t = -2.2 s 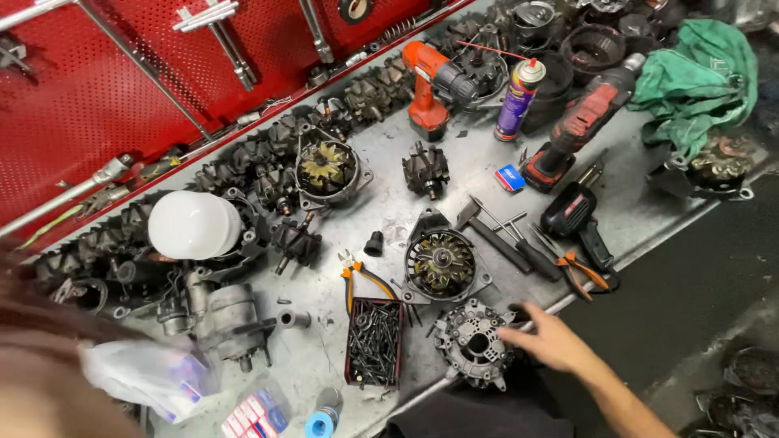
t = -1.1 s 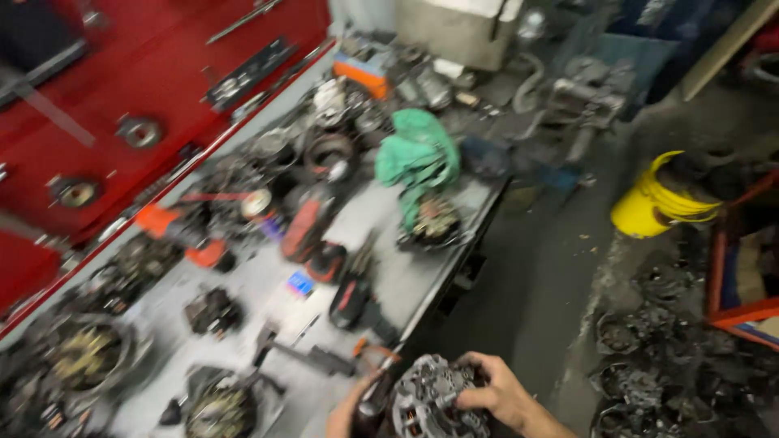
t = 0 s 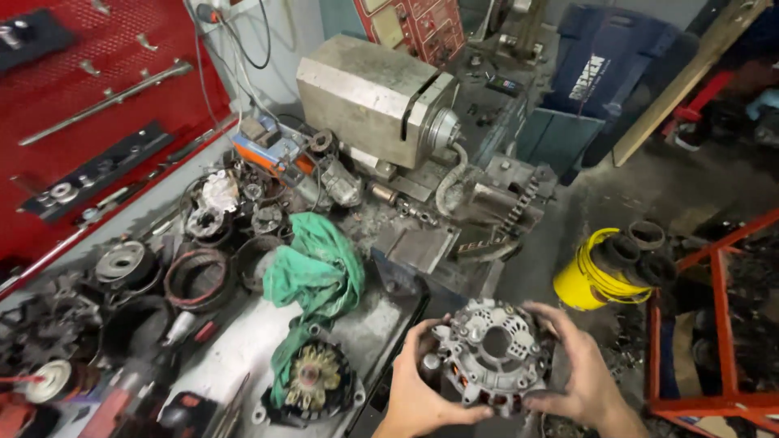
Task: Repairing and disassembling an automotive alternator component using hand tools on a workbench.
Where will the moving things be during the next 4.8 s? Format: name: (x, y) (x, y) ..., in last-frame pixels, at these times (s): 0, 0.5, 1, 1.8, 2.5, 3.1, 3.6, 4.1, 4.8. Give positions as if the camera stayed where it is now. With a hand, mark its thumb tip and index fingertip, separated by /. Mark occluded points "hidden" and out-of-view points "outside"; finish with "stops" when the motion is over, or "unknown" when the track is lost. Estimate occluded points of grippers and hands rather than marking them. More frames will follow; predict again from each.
silver alternator housing with stator: (492, 353) (472, 263) (476, 255) (466, 253) (463, 263) (447, 257) stops
brown-handled chisel with metal cap: (430, 364) (430, 284) (442, 268) (437, 271) (426, 299) (389, 341) outside outside outside
steel hammer with dark handle: outside outside outside outside outside outside outside outside (357, 397)
left hand: (485, 408)/(442, 320) (474, 298)/(426, 251) (485, 276)/(432, 236) (468, 266)/(431, 243) (452, 287)/(429, 273) (408, 314)/(393, 311) outside outside outside/(356, 407)
right hand: (520, 404)/(523, 307) (496, 252)/(481, 224) (485, 231)/(481, 222) (493, 243)/(480, 216) (498, 246)/(486, 216) unknown

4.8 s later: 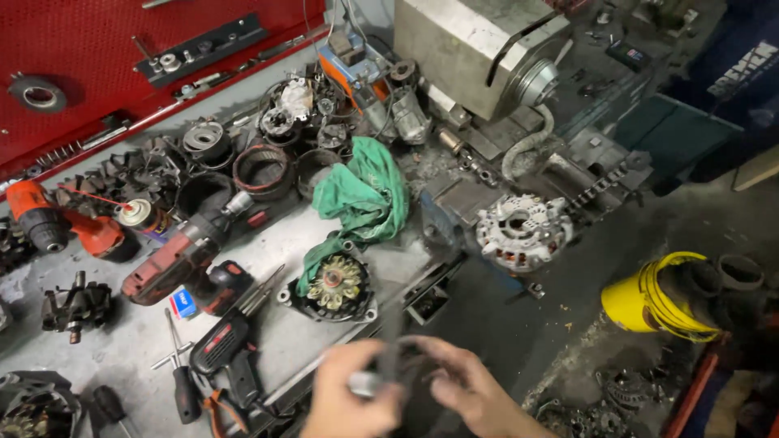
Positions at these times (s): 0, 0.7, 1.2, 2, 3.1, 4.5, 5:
brown-handled chisel with metal cap: (364, 384) (607, 188) (610, 188) (613, 187) (606, 197) (580, 191) (596, 191)
steel hammer with dark handle: (392, 347) outside (688, 244) (623, 203) (585, 189) hidden hidden
left hand: (389, 398)/(389, 356) (637, 199)/(617, 172) (686, 218)/(681, 202) (611, 188)/(616, 185) (607, 198)/(585, 184) (587, 198)/(564, 185) (585, 199)/(572, 189)
right hand: (436, 388)/(407, 347) outside/(762, 264) (684, 246)/(668, 241) (628, 225)/(613, 219) (605, 200)/(595, 197) unknown

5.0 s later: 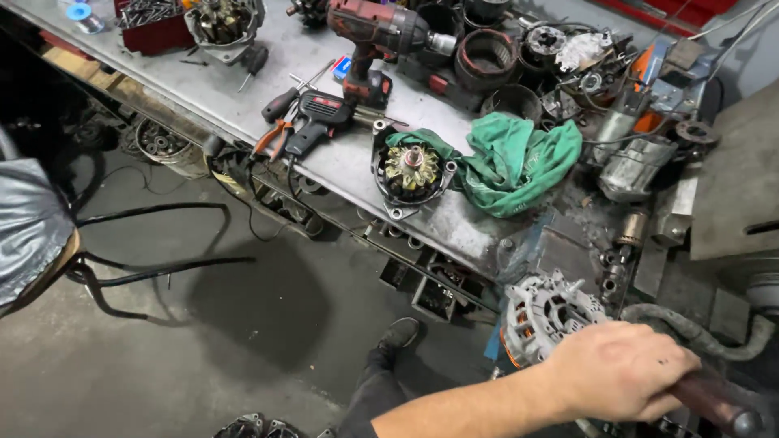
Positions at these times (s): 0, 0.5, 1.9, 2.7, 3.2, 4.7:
silver alternator housing with stator: (548, 316) (548, 316) (548, 316) (548, 316) (548, 316) (564, 325)
brown-handled chisel with metal cap: (708, 399) (691, 396) (698, 366) (687, 363) (695, 357) (506, 305)
steel hammer with dark handle: hidden outside outside outside outside (627, 342)
left hand: (684, 389)/(687, 363) (667, 387)/(686, 359) (698, 385)/(710, 362) (687, 385)/(700, 360) (681, 374)/(692, 351) (561, 359)/(531, 282)

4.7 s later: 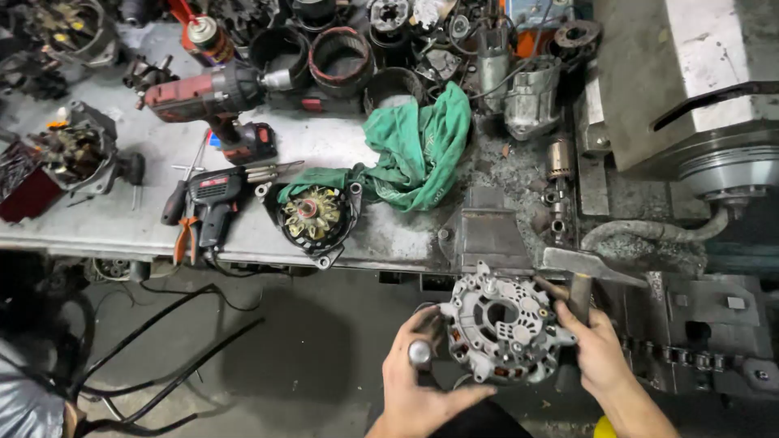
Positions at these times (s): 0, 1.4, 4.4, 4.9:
brown-handled chisel with metal cap: (421, 356) (413, 296) outside (635, 435)
steel hammer with dark handle: (581, 296) (608, 347) (645, 328) (645, 324)
left hand: (490, 391)/(438, 319) (460, 337)/(419, 315) outside/(642, 417) (624, 382)/(621, 395)
right hand: (563, 309)/(551, 308) (575, 352)/(567, 330) (616, 375)/(613, 369) unknown

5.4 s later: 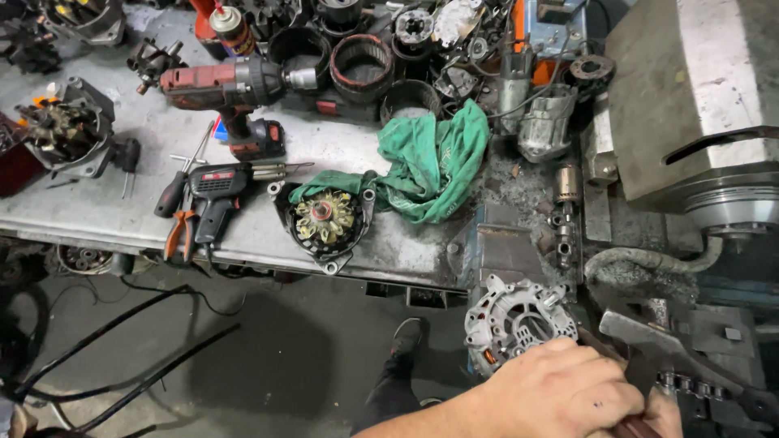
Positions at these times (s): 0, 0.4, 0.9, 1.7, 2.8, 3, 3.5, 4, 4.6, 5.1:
brown-handled chisel with metal cap: (633, 428) outside (617, 416) (606, 371) (606, 385) (606, 380) (613, 383) (604, 381) (602, 380) (617, 372)
steel hammer with dark handle: (632, 346) (632, 343) (647, 354) outside outside outside outside outside outside outside
left hand: (618, 421)/(631, 398) outside/(629, 400) (593, 403)/(610, 379) (592, 379)/(607, 356) (585, 389)/(595, 363) (587, 385)/(592, 354) (591, 385)/(596, 356) (587, 383)/(592, 353) (588, 384)/(591, 355) (595, 383)/(599, 345)

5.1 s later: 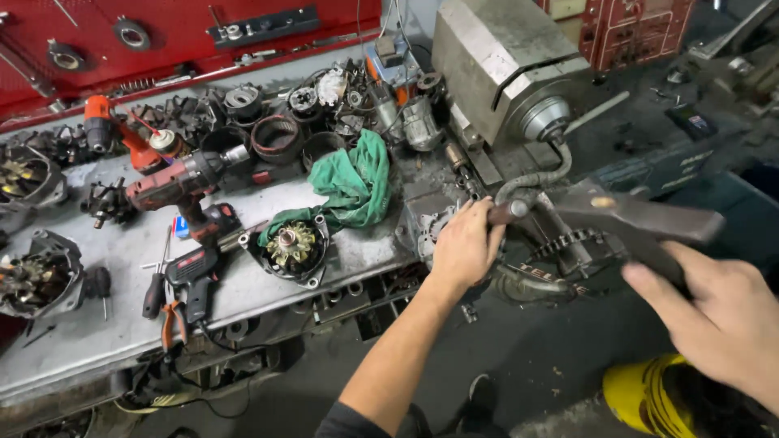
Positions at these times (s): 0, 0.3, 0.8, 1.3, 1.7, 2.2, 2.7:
silver alternator housing with stator: (436, 234) (436, 234) (436, 234) (452, 224) stops
brown-handled chisel with metal cap: (506, 213) (424, 184) (363, 262) (377, 242) (379, 247) (373, 231) (377, 233)
steel hammer with dark handle: (639, 237) (658, 284) (604, 279) (533, 244) (531, 236) (555, 268) (552, 255)
left hand: (500, 227)/(490, 204) (447, 197)/(449, 179) (405, 259)/(387, 254) (422, 263)/(399, 239) (424, 266)/(388, 255) (411, 238)/(391, 246) (406, 228)/(404, 245)
right hand: (638, 280)/(644, 273) (648, 311)/(653, 298) (605, 305)/(601, 310) (522, 263)/(519, 265) (513, 269)/(519, 260) (508, 307)/(538, 296) (511, 297)/(539, 289)

